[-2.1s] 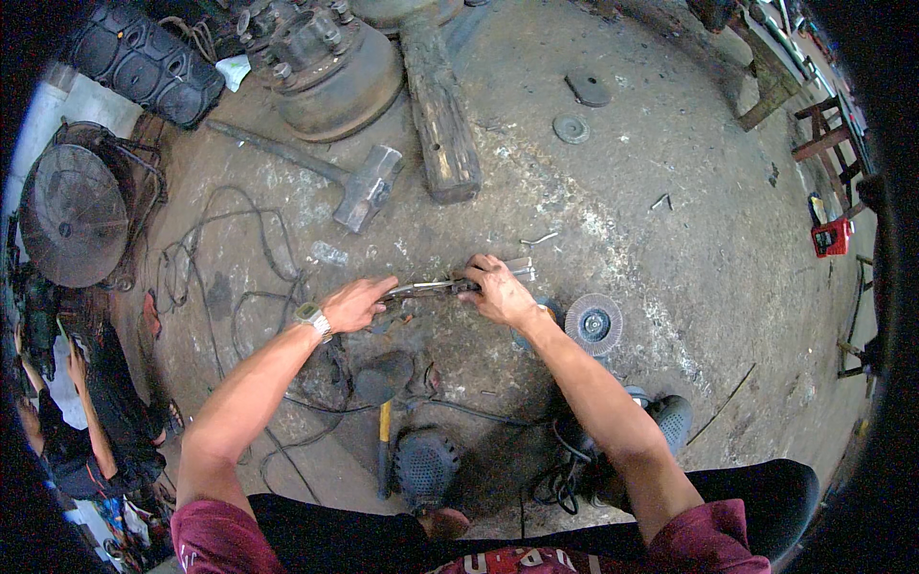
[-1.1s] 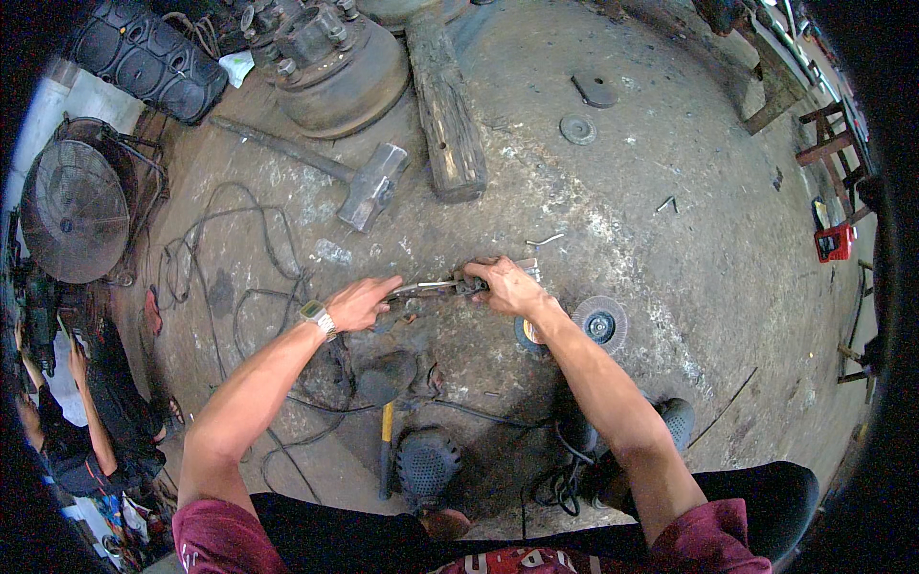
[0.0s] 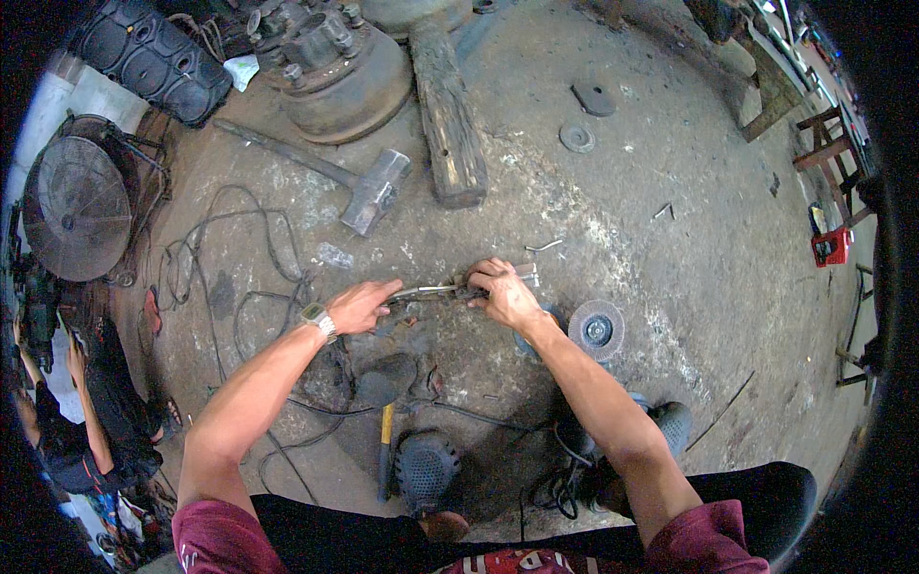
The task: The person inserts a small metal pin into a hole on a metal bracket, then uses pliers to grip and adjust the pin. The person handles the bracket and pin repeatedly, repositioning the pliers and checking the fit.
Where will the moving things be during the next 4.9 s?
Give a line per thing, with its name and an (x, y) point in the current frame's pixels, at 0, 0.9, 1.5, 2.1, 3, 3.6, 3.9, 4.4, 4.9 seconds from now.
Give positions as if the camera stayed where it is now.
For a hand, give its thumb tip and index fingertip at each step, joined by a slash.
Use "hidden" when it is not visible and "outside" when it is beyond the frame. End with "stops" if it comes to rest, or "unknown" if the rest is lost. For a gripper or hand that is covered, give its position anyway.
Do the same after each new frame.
left hand: (385, 311)/(398, 286) (381, 320)/(388, 283) (386, 329)/(391, 286) (391, 330)/(398, 285) (423, 320)/(400, 324) (428, 324)/(395, 335) (426, 322)/(399, 331) (424, 332)/(392, 334) (418, 325)/(384, 320)
right hand: (476, 305)/(470, 284) (479, 308)/(480, 286) (473, 315)/(479, 300) (477, 318)/(478, 300) (486, 303)/(490, 284) (489, 304)/(488, 282) (489, 306)/(488, 282) (491, 308)/(491, 283) (488, 300)/(491, 274)

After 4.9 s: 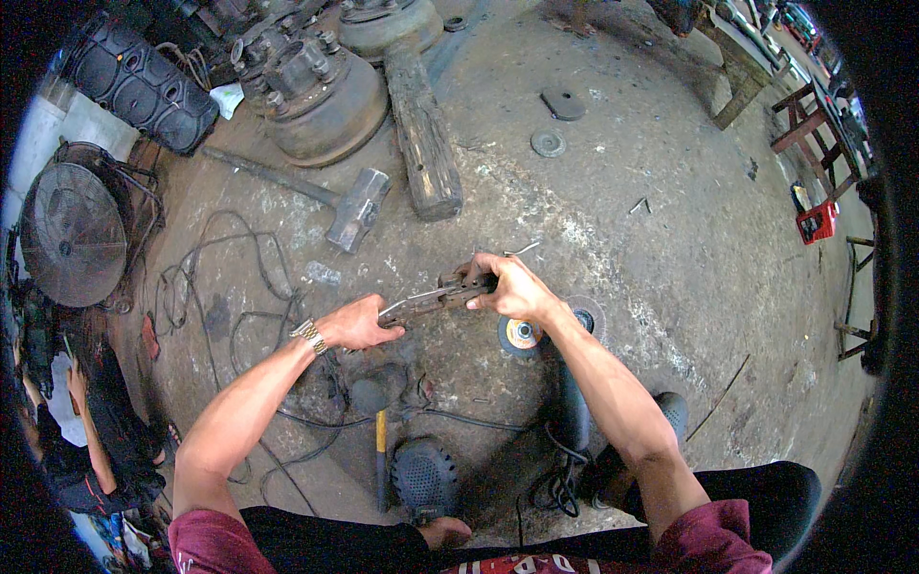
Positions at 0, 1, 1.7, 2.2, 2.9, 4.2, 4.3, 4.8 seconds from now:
locking pliers: (419, 301) (416, 302) (422, 312) (422, 313) (426, 304) (443, 310) stops
metal bracket: (468, 288) (464, 290) (465, 302) (464, 302) (468, 281) (489, 282) stops
angle grinder: (573, 375) (573, 375) (573, 375) (573, 375) (573, 375) (579, 382) (581, 381) (630, 325)
left hand: (403, 332)/(371, 330) (400, 332)/(369, 329) (400, 339)/(373, 338) (396, 341)/(374, 333) (406, 327)/(393, 323) (418, 326)/(407, 321) stops
right hand: (469, 304)/(470, 279) (466, 308)/(456, 273) (459, 322)/(458, 295) (459, 322)/(459, 299) (475, 299)/(463, 271) (546, 404)/(593, 392) (559, 398)/(591, 388) (620, 360)/(622, 338)

